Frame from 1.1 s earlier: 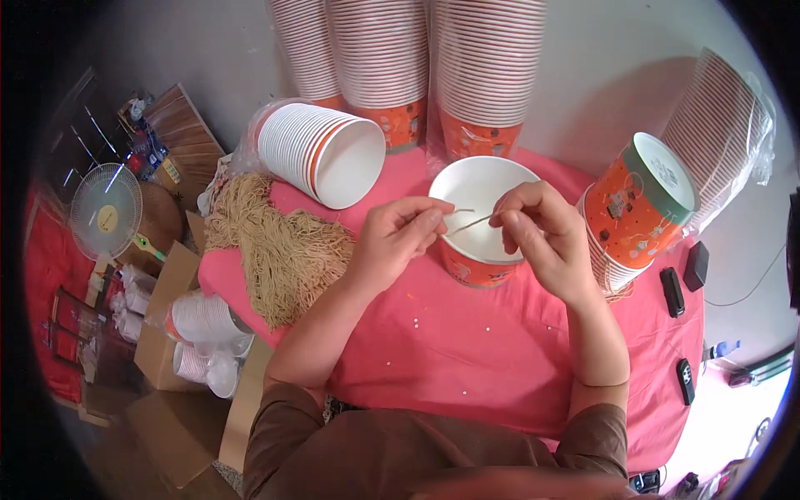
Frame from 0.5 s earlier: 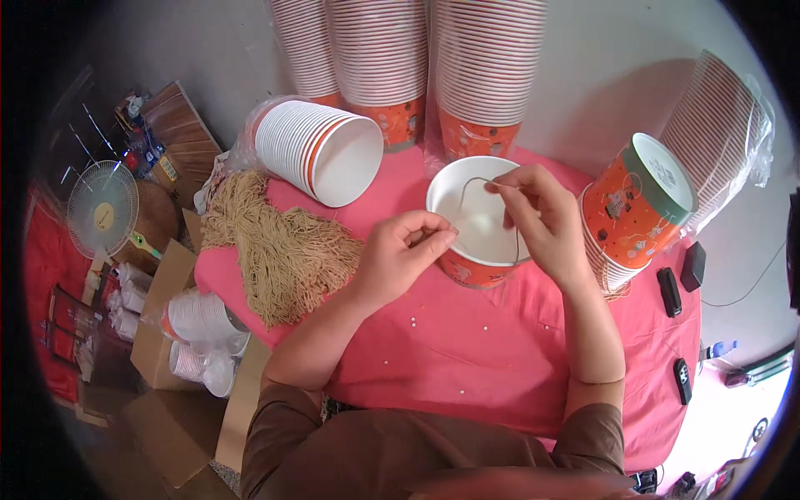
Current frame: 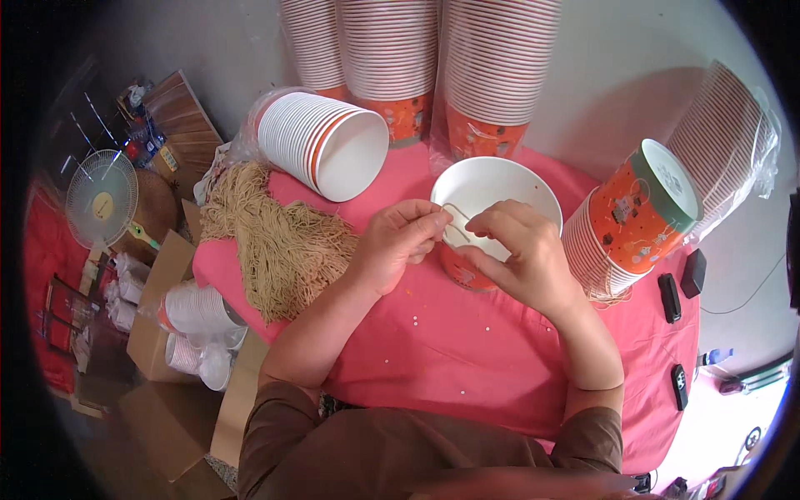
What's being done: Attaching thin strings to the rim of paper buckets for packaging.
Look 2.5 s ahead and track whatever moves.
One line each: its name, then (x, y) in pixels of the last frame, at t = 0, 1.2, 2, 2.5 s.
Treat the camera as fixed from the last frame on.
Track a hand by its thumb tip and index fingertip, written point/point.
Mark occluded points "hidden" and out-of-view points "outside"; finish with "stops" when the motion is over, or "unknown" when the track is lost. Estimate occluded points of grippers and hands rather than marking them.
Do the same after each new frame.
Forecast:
thin tan string: (460, 230) (465, 239) (460, 247) (462, 249)
left hand: (440, 216)/(447, 219) (448, 245)/(453, 247) (459, 254)/(459, 246) (455, 253)/(454, 249)
right hand: (466, 251)/(477, 232) (478, 242)/(483, 233) (471, 248)/(476, 242) (474, 243)/(474, 248)

